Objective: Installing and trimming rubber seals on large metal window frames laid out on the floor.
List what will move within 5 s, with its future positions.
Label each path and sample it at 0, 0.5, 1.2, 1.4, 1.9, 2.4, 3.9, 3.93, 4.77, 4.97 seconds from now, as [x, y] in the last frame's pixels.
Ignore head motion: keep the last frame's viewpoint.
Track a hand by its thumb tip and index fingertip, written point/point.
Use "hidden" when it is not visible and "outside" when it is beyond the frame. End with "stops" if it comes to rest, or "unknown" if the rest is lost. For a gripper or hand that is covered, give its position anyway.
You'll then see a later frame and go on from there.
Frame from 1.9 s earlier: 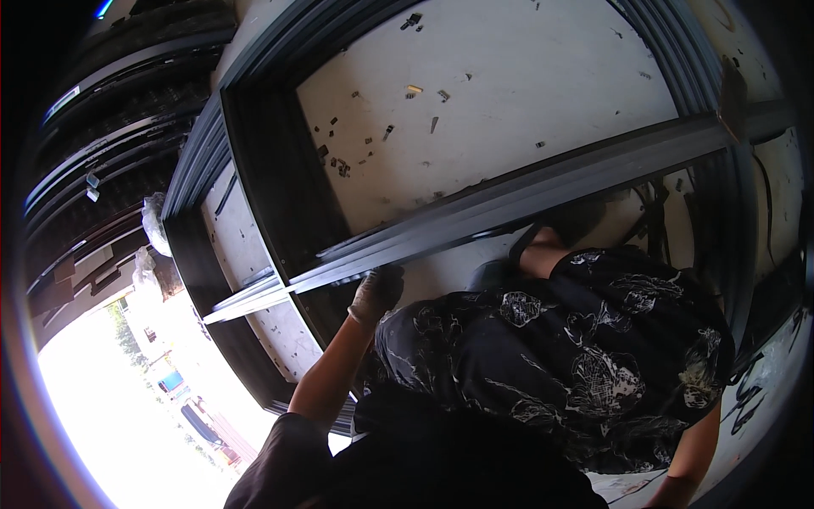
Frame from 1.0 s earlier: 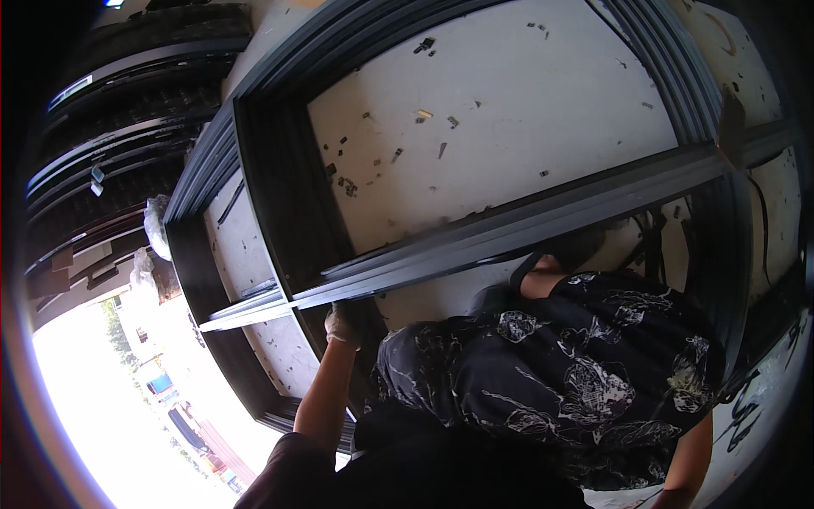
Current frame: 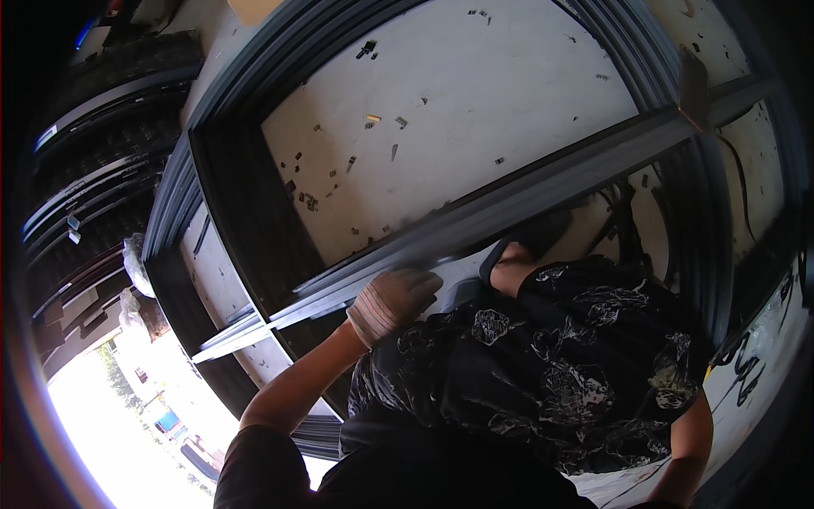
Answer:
doubled black rubber seal strips: hidden hidden hidden hidden hidden hidden hidden hidden [648, 215] [679, 275]
left hand: [427, 298]/[436, 278] [468, 290]/[487, 263] [452, 291]/[469, 270] [446, 291]/[460, 269] [447, 288]/[460, 267] [429, 294]/[438, 276] [402, 307]/[412, 283] [402, 307]/[412, 283] [588, 181]/[612, 171] [638, 178]/[651, 169]
right hand: [656, 281]/[658, 266] [513, 251]/[504, 234] [483, 247]/[480, 241] [479, 246]/[475, 235] [468, 254]/[461, 240] [462, 254]/[467, 256] [552, 249]/[556, 242] [553, 248]/[557, 242] [650, 211]/[647, 204] [684, 264]/[678, 258]

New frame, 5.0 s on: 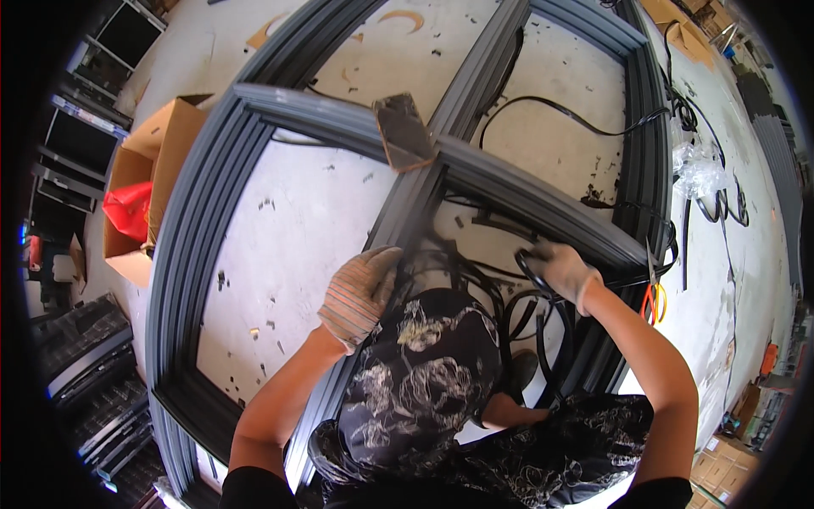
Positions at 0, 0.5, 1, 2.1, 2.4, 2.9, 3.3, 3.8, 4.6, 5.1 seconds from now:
scissors with red and yellow handles: [653, 291] [653, 291] [650, 285] [541, 306] stops
long black rubber seal strip: [626, 280] [626, 280] [626, 280] [626, 280] [634, 280] [627, 226] [613, 151] stops
doubled black rubber seal strips: [534, 272] [616, 323] [630, 328] [630, 328] [630, 328] [630, 328] [630, 328] [630, 328] [630, 328] [644, 327]
black rubber seal strip: hidden hidden hidden [547, 390] [547, 390] [553, 375] [564, 336] [558, 323] [480, 346] [461, 333]
left hand: [389, 272]/[397, 252] [379, 239]/[390, 212] [382, 241]/[386, 210] [557, 290]/[556, 284] [584, 299]/[581, 292] [539, 222]/[535, 206] [521, 261]/[521, 243] [561, 268]/[562, 293] [418, 308]/[413, 307] [427, 313]/[423, 311]
right hand: [528, 263]/[526, 257] [635, 314]/[634, 312] [647, 304]/[652, 302] [602, 334]/[604, 323] [597, 341]/[597, 331] [551, 381]/[550, 381] [574, 358]/[564, 347] [548, 362]/[544, 351] [547, 413]/[546, 417] [613, 324]/[615, 318]

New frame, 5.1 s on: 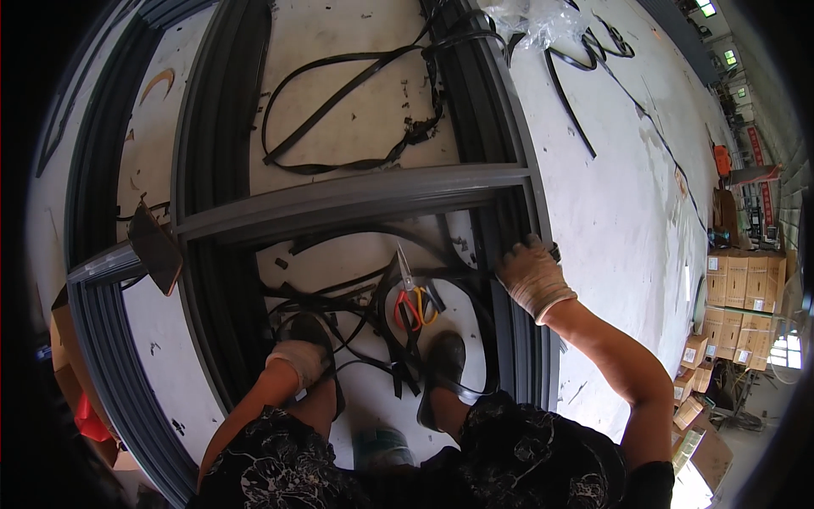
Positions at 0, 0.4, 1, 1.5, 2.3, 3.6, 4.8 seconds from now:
doubled black rubber seal strips: [549, 253] [568, 100] [510, 130] stops
black rubber seal strip: [356, 363] [353, 362] [357, 372] [518, 385] [484, 306] [526, 324] [514, 323]
left hand: [310, 369]/[310, 365] [312, 376]/[308, 373] [345, 377]/[335, 361] [378, 325]/[374, 315] [490, 257]/[479, 220] [492, 300]/[497, 306] [491, 256]/[474, 251]
right hand: [508, 269]/[506, 260] [591, 113]/[589, 91] [426, 291]/[422, 238] [578, 411]/[570, 412] [481, 363]/[473, 349] [578, 358]/[548, 372] [533, 407]/[538, 406]

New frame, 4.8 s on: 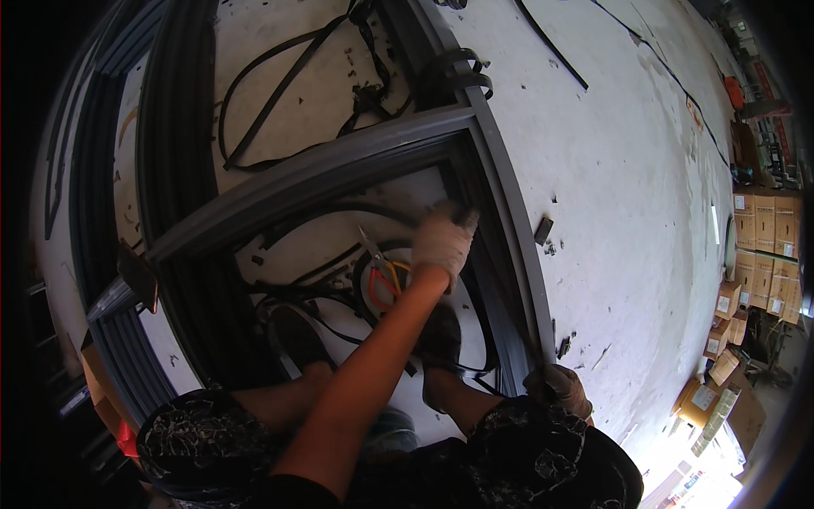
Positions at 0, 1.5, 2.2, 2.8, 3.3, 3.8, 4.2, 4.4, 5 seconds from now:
black rubber seal strip: [502, 293] [504, 278] [502, 285] [495, 305] [502, 317] [491, 341] [500, 382] stops
left hand: [471, 216]/[454, 212] [452, 165]/[443, 172] [461, 208]/[456, 184] [486, 261]/[475, 262] [498, 294]/[489, 291] [494, 294]/[482, 290] [477, 295]/[468, 291] [482, 306]/[473, 296] [492, 330]/[489, 323]
right hand: [535, 388]/[539, 387] [519, 377]/[517, 372] [513, 368]/[506, 351] [503, 362]/[498, 342] [501, 360]/[496, 339] [529, 446]/[532, 431] [510, 461]/[507, 457] [512, 465]/[512, 460] [521, 464]/[518, 461]

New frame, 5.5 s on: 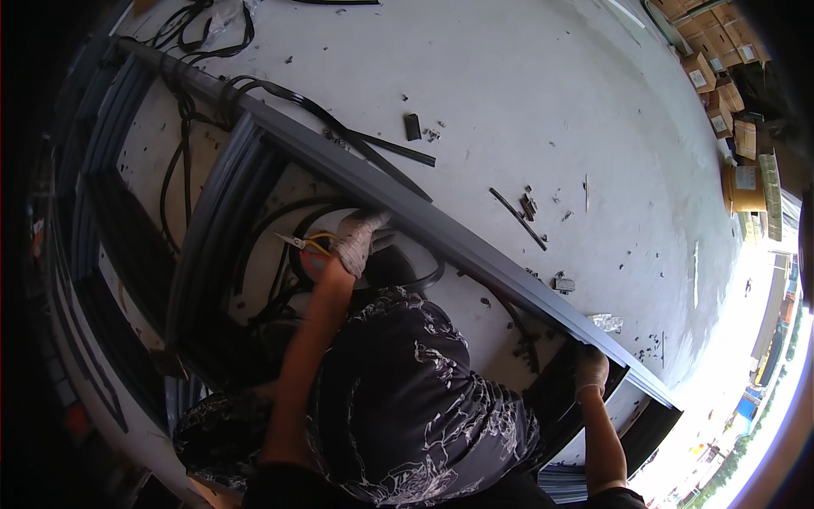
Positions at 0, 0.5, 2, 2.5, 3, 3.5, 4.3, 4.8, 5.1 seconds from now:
black rubber seal strip: [471, 275] [483, 288] [473, 281] [496, 300] [518, 308] [491, 292] [505, 306] stops
left hand: [388, 214]/[387, 213] [452, 272]/[454, 273] [466, 261]/[460, 264] [450, 263]/[446, 260] [453, 256]/[451, 254] [437, 266]/[436, 264] [432, 311]/[431, 303] [318, 254]/[325, 261] [305, 240]/[305, 230]
right hand: [576, 345]/[581, 348] [589, 352]/[583, 347] [497, 300]/[492, 296] [564, 335]/[560, 324] [605, 361]/[609, 359] [573, 362]/[578, 356] [454, 308]/[450, 305] [402, 303]/[394, 297] [347, 264]/[334, 218]

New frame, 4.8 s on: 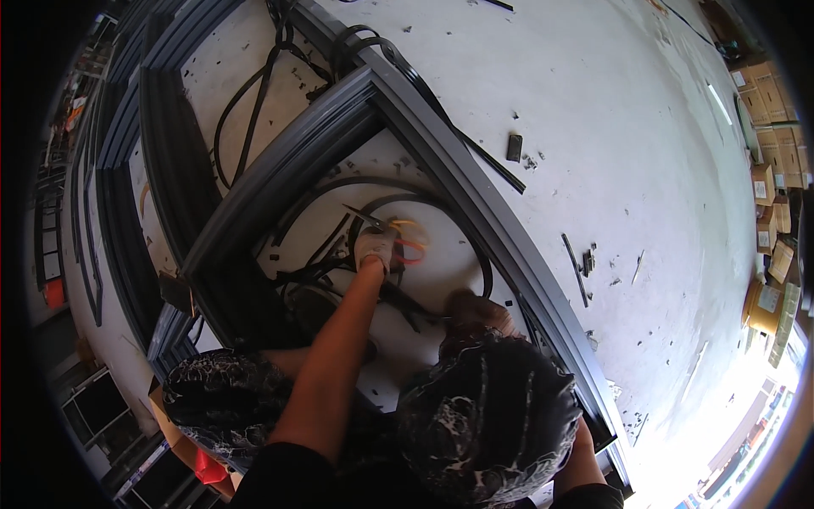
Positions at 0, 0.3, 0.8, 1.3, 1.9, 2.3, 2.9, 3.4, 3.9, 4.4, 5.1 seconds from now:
scissors with red and yellow handles: [392, 233] [444, 245] [606, 419] [563, 457] [574, 453] [533, 454] [515, 439] [515, 439] [515, 439] [515, 439] hidden
black rubber seal strip: [524, 318] [524, 318] [524, 318] [524, 318] [524, 318] [524, 318] [565, 375] [564, 369] [573, 380] [563, 366] [548, 345]
left hand: [386, 234]/[388, 242] [411, 228]/[409, 216] [590, 401]/[597, 381] [598, 358]/[584, 341] [590, 351]/[574, 327] [593, 351]/[575, 319] [585, 344]/[568, 314] [579, 338]/[559, 306] [583, 337]/[566, 308] [574, 335]/[559, 315] [563, 335]/[543, 309]
right hand: [464, 318]/[457, 308] [454, 273]/[462, 223] [562, 389]/[592, 369] [559, 436]/[555, 426] [575, 432]/[563, 422] [527, 433]/[518, 429] [562, 397]/[570, 386] [570, 393]/[574, 388] [550, 377]/[553, 355] [563, 369]/[559, 349] [545, 346]/[539, 338]

